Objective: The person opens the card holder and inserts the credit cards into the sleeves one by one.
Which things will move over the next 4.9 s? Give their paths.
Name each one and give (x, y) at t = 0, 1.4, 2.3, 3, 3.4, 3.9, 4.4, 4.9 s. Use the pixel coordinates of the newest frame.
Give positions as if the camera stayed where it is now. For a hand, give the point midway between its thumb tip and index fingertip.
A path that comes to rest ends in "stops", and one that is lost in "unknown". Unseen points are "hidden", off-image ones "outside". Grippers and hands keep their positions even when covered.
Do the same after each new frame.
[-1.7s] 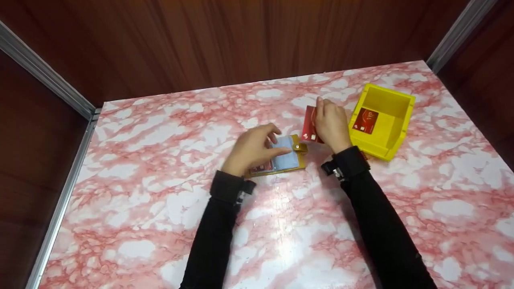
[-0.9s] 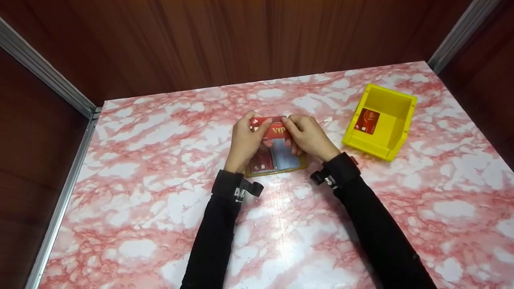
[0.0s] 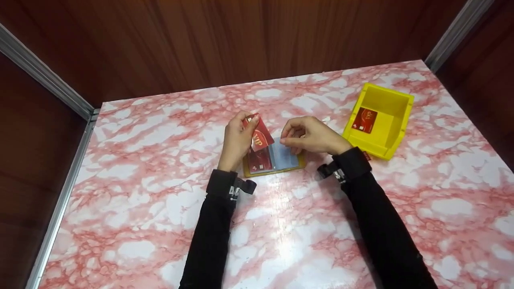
red VIP card: (258, 133) (261, 154) (268, 153) (270, 153) (278, 153) (282, 153) stops
left hand: (262, 116) (266, 135) (273, 139) (275, 139) (279, 142) (280, 142) (280, 143) (277, 145)
right hand: (286, 140) (293, 151) stops

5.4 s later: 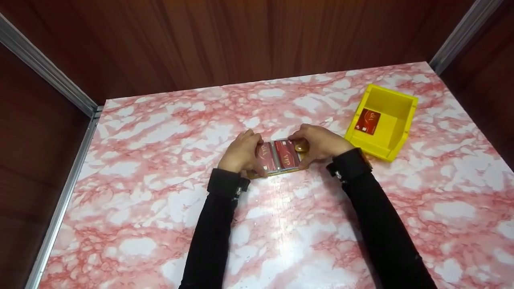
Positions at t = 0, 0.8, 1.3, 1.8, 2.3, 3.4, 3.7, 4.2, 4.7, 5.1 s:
right hand: (297, 151) (342, 102) (291, 152) (287, 144) (279, 130) (334, 94) (378, 101) (373, 118) stops

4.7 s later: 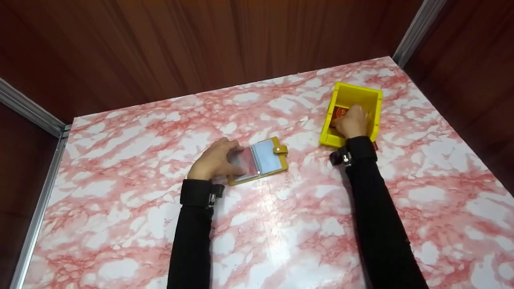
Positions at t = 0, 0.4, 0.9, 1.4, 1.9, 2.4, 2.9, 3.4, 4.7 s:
red VIP card: (340, 117) (338, 118) (339, 117) (338, 120) (343, 110) (342, 102) (336, 101) (294, 116) (262, 155)
right hand: (345, 114) (344, 112) (341, 111) (342, 110) (357, 95) (353, 84) (345, 82) (305, 96) (263, 138)

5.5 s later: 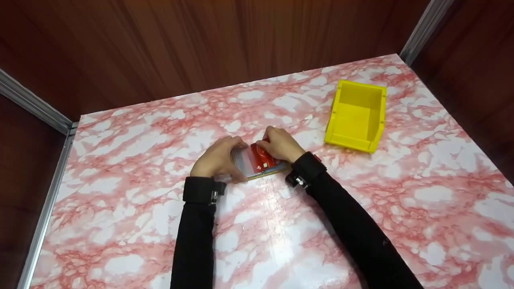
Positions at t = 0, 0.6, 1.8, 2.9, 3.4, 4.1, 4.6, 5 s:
yellow card holder: (259, 161) (258, 161) (259, 161) (259, 159) (259, 160) (260, 158) (272, 150) (275, 154)
red VIP card: (263, 157) (256, 160) (250, 161) (247, 161) (247, 161) (248, 158) hidden hidden
left hand: (251, 161) (251, 161) (250, 161) (243, 160) (242, 162) (243, 153) (268, 147) (278, 160)
right hand: (266, 140) (260, 144) (252, 144) (291, 150) (287, 146) (287, 146) (289, 145) (290, 140)

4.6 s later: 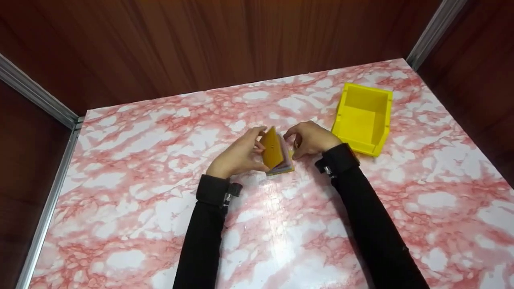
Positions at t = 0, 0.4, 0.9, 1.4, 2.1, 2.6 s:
left hand: (272, 148) (282, 160) stops

